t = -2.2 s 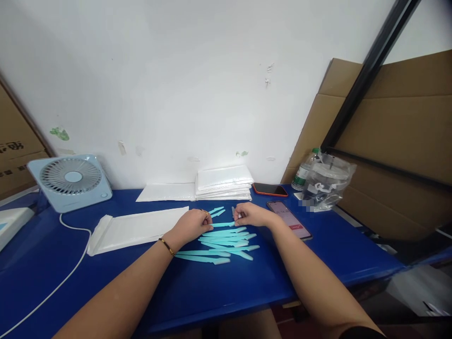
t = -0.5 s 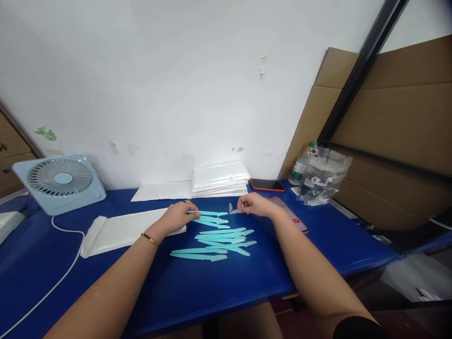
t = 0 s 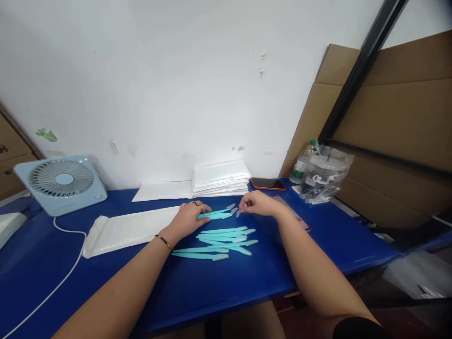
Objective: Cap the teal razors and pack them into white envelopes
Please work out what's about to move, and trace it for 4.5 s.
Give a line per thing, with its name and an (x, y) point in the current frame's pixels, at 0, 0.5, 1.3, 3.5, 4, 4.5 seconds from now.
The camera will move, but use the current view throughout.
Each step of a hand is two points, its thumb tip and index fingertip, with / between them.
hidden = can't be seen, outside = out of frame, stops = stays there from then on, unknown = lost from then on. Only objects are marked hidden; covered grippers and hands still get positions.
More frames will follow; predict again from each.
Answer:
left hand: (210, 218)/(211, 212) (216, 231)/(212, 232) (223, 227)/(219, 231) unknown
right hand: (244, 211)/(242, 211) (241, 230)/(241, 227) (242, 232)/(242, 227) unknown

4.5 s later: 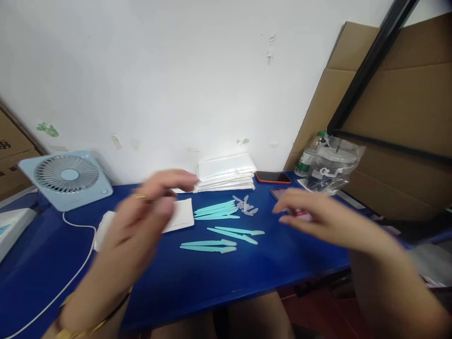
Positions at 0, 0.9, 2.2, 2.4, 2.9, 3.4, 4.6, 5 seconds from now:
teal razor: (208, 249) (208, 249) (208, 249) (208, 249) (208, 249) (219, 260) (218, 197) hidden
teal razor: (209, 243) (209, 243) (209, 243) (210, 257) (224, 207) (235, 227) stops
teal razor: (232, 234) (219, 207) hidden hidden hidden hidden hidden hidden

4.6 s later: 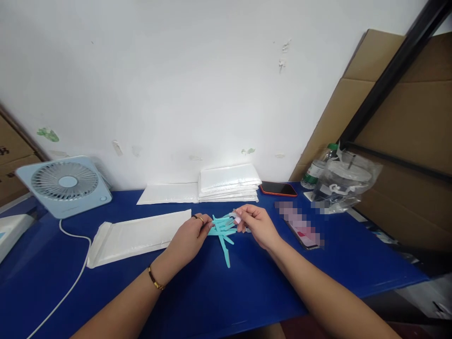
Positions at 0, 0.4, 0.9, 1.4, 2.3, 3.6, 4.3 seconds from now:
teal razor: (222, 243) (222, 243) (222, 243) (222, 243) (222, 243) (222, 243) (219, 214)
teal razor: hidden (223, 220) (225, 204) (211, 218) (216, 218) (212, 219) (212, 219)
left hand: (212, 222)/(213, 230) (219, 235)/(220, 218) (223, 248)/(226, 238) (225, 249)/(224, 247) (209, 218)/(208, 225) (227, 250)/(223, 248) (207, 214)/(203, 219)
right hand: (238, 210)/(235, 215) (239, 214)/(237, 216) (244, 204)/(242, 201) (236, 208)/(237, 207) (237, 210)/(235, 207) (240, 221)/(243, 221) (245, 214)/(242, 213)

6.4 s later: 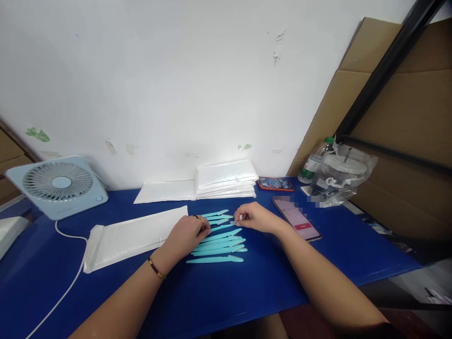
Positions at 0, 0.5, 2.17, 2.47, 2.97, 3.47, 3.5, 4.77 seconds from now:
teal razor: (219, 235) (219, 235) (220, 234) (218, 234) (218, 231) (217, 224) (217, 224) hidden
clear razor cap: hidden hidden hidden hidden hidden (244, 210) (246, 208) (233, 227)
left hand: (209, 229)/(207, 235) (210, 224)/(211, 222) (209, 234)/(207, 240) (203, 234)/(204, 239) (205, 232)/(204, 238) (207, 224)/(211, 224) (209, 226)/(212, 225) (210, 230)/(212, 235)
right hand: (238, 225)/(237, 224) (235, 217)/(233, 216) (244, 232)/(243, 233) (240, 230)/(237, 228) (235, 230)/(233, 231) (247, 213)/(244, 215) (250, 213)/(247, 214) (237, 229)/(236, 227)

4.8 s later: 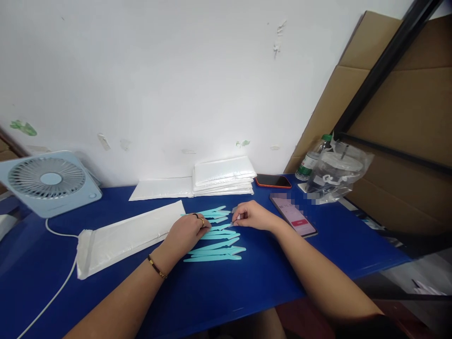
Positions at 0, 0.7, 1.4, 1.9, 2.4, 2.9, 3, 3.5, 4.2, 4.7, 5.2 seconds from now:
teal razor: hidden hidden (215, 238) (215, 238) (215, 238) (215, 238) (215, 238) (215, 238) (220, 231) (221, 217) (212, 215)
clear razor cap: hidden (245, 205) (241, 199) (235, 202) (232, 208) (226, 215) (226, 215) hidden hidden hidden hidden
clear razor cap: hidden hidden hidden hidden hidden hidden hidden (249, 206) (243, 204) (237, 209) hidden
left hand: (207, 227)/(210, 232) (213, 235)/(212, 235) (207, 218)/(206, 225) (208, 219)/(206, 224) (208, 218)/(206, 224) (208, 219)/(206, 225) (207, 218)/(206, 223) (212, 230)/(212, 223) (210, 232)/(206, 239) (209, 226)/(210, 232) (205, 217)/(209, 215)
right hand: (234, 226)/(234, 224) (249, 210)/(246, 210) (239, 201)/(238, 194) (239, 200)/(242, 200) (234, 205)/(234, 207) (226, 211)/(226, 214) (228, 209)/(226, 211) (251, 207)/(252, 209) (245, 203)/(248, 202) (241, 204)/(245, 206) (248, 197)/(242, 196)

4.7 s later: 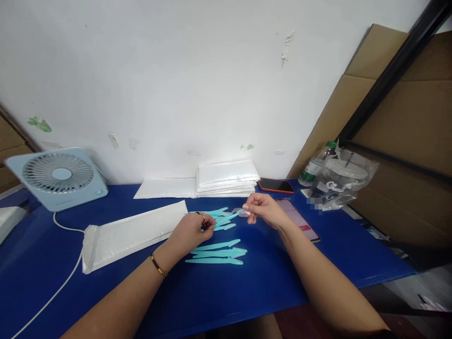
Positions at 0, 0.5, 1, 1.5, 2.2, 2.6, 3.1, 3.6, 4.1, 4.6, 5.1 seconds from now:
clear razor cap: hidden (246, 206) (248, 205) (234, 213) hidden hidden hidden hidden hidden hidden hidden
clear razor cap: hidden hidden hidden hidden hidden (244, 214) (239, 204) (228, 219) hidden hidden hidden
clear razor cap: hidden hidden hidden hidden hidden hidden hidden hidden (235, 215) (238, 221) (234, 224)
left hand: (213, 227)/(213, 232) (208, 217)/(212, 216) (212, 235)/(212, 240) (207, 223)/(211, 226) (222, 257)/(222, 247) (223, 243)/(220, 250) (214, 223)/(215, 228) (215, 222)/(216, 228) (220, 243)/(217, 238) (211, 228)/(211, 232) (210, 228)/(210, 232)
right hand: (245, 206)/(249, 208) (252, 200)/(245, 199) (252, 208)/(249, 208) (240, 216)/(233, 215) (251, 211)/(248, 209) (250, 217)/(243, 215) (245, 204)/(246, 203) (230, 220)/(232, 218) (241, 217)/(240, 218) (244, 220)/(243, 223) (240, 223)/(240, 225)

